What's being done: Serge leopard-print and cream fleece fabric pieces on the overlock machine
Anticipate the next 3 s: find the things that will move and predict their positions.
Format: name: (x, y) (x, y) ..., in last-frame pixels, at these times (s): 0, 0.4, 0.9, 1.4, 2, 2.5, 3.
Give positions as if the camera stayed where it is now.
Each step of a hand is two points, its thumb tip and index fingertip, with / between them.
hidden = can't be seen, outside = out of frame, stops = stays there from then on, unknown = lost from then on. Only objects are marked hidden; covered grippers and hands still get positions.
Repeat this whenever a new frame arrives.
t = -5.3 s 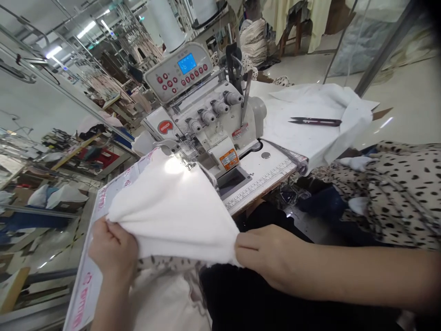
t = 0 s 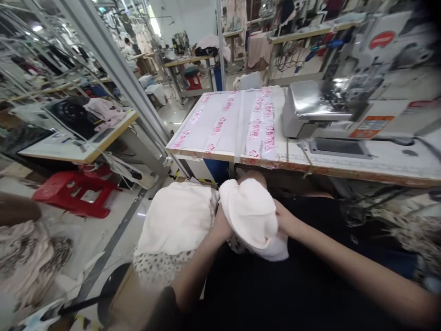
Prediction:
cream fleece piece with leopard-print section: (252, 217) (198, 191) (170, 209) (180, 238) (184, 228) (188, 224) (175, 217)
left hand: (242, 209)/(241, 199) (113, 196)/(113, 198) (46, 249)/(49, 249) (100, 273)/(104, 277) (155, 212)/(153, 212) (162, 200)/(159, 201) (184, 211)/(175, 205)
right hand: (250, 211)/(242, 201) (263, 152)/(261, 153) (241, 160)/(244, 158) (208, 176)/(204, 172) (234, 207)/(232, 208) stops

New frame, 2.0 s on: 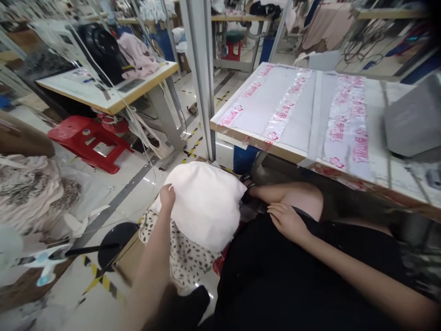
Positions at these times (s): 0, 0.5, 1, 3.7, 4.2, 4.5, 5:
cream fleece piece with leopard-print section: (200, 213) (204, 210) (195, 201) hidden hidden hidden hidden
plain cream fleece panel: hidden hidden hidden outside (331, 242) (343, 243) outside
left hand: (174, 188)/(171, 187) (182, 177)/(178, 177) (206, 197)/(197, 187) unknown
right hand: (274, 214)/(269, 213) (272, 213)/(270, 214) (273, 213)/(271, 215) outside outside outside unknown

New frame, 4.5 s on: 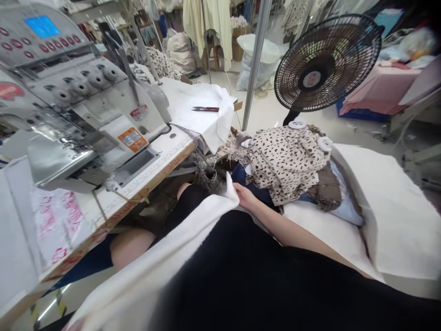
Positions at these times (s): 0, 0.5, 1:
plain cream fleece panel: (162, 257) (143, 228) (55, 250)
right hand: (230, 181)/(227, 186) (165, 196)/(164, 196) (56, 241)/(76, 227)

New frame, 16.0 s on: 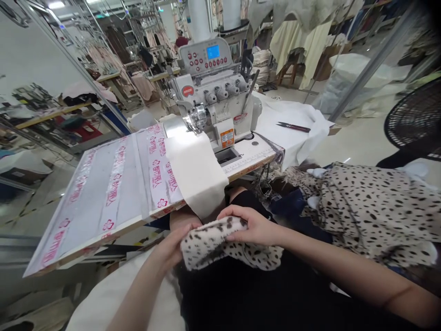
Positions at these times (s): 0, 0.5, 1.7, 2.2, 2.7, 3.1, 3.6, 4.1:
plain cream fleece panel: (196, 170) (196, 170) (188, 137) (181, 139) (172, 141) (171, 140) (175, 131) (170, 130)
leopard-print piece with white-trimmed ears: (227, 245) (220, 236) (198, 176) (200, 171) (204, 174) (207, 175) (207, 166) (203, 168)
left hand: (193, 228)/(203, 228) (187, 216)/(188, 211) (192, 137)/(186, 145) (191, 134)/(187, 139) (203, 145)/(202, 132) (206, 142)/(202, 129) (192, 138)/(193, 137) (189, 131)/(189, 134)
right hand: (229, 239)/(219, 220) (227, 234)/(219, 219) (212, 195)/(218, 198) (212, 186)/(221, 190) (211, 187)/(221, 191) (214, 177)/(225, 180) (220, 179)/(234, 178) (218, 175)/(231, 177)

